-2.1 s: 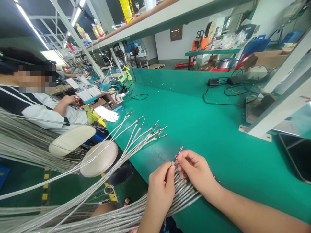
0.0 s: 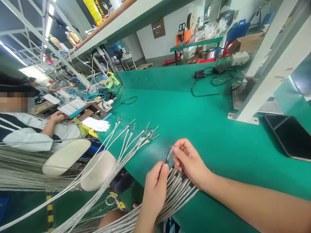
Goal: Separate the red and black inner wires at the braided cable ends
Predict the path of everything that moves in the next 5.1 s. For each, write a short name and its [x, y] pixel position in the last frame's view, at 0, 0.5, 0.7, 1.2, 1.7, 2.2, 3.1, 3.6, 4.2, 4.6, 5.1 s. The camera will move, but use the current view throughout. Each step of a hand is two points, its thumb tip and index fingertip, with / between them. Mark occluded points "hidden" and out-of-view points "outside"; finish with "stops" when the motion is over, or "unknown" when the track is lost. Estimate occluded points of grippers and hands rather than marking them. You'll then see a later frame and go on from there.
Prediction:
right hand: [176, 148]/[176, 150] [173, 152]/[177, 154] [175, 153]/[179, 157] [175, 148]/[180, 152] [172, 151]/[175, 158] [175, 150]/[171, 148] [174, 152]/[175, 150] [173, 153]/[177, 149] [166, 157]/[170, 161] [167, 158]/[173, 163] [168, 158]/[174, 162]

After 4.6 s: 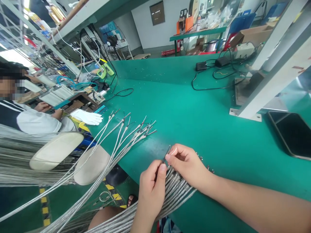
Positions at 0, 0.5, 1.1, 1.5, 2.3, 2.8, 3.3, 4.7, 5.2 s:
right hand: [165, 156]/[172, 162] [166, 157]/[173, 161] [170, 159]/[173, 158] [172, 153]/[175, 154] [171, 149]/[173, 145] [171, 147]/[172, 145] [173, 148]/[168, 144] [173, 148]/[173, 145] [170, 150]/[173, 154]

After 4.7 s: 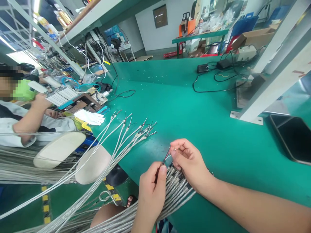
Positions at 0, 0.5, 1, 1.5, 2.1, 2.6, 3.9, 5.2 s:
braided silver cable with red and black wires: [163, 163] [162, 163] [159, 164] [156, 166] [155, 167] [155, 167] [151, 166] [158, 171]
left hand: [165, 166]/[165, 176] [163, 166]/[164, 176] [161, 166]/[164, 177] [156, 168]/[159, 181] [155, 167]/[157, 181] [155, 168]/[157, 181] [151, 167]/[155, 180] [157, 172]/[156, 187]
right hand: [173, 150]/[173, 147] [170, 152]/[173, 156] [161, 161]/[163, 164] [159, 163]/[164, 169] [164, 160]/[174, 165] [168, 159]/[178, 165] [165, 162]/[162, 164] [169, 166]/[170, 170]

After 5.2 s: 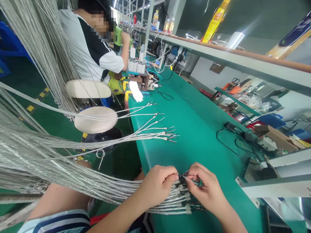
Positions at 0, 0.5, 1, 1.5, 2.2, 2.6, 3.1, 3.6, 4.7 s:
left hand: [177, 175]/[171, 184] [176, 172]/[170, 182] [176, 172]/[169, 183] [177, 169]/[171, 181] [177, 172]/[171, 183] [178, 171]/[172, 183] [177, 171]/[172, 182] [178, 174]/[172, 184] [177, 172]/[175, 178]
right hand: [189, 178]/[190, 181] [195, 179]/[196, 183] [200, 180]/[203, 184] [199, 169]/[196, 167] [198, 178]/[197, 181] [196, 179]/[196, 181] [193, 179]/[193, 179] [192, 178]/[191, 178] [187, 170]/[180, 175]

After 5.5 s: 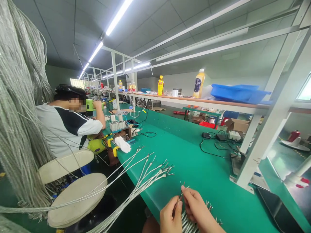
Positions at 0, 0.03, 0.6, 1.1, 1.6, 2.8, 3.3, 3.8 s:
left hand: [181, 203]/[183, 200] [180, 203]/[183, 200] [180, 197]/[182, 197] [180, 200]/[180, 201] unknown
right hand: [182, 185]/[186, 200] [181, 185]/[187, 201] [181, 187]/[185, 209] [177, 188]/[185, 205] [176, 193]/[185, 204] [181, 177]/[187, 193] [179, 175]/[188, 190] [189, 166]/[195, 181]

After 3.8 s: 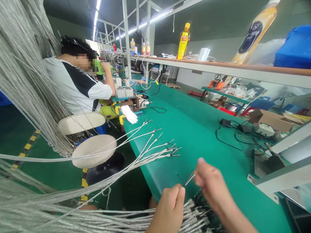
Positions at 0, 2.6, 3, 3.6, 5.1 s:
left hand: [181, 187]/[183, 198] [178, 184]/[179, 183] [179, 214]/[179, 209] [166, 213]/[168, 207] [164, 188]/[167, 186]
right hand: [205, 158]/[209, 178] [182, 209]/[179, 206] [189, 207]/[190, 210] [193, 202]/[190, 206] [196, 221]/[186, 214]

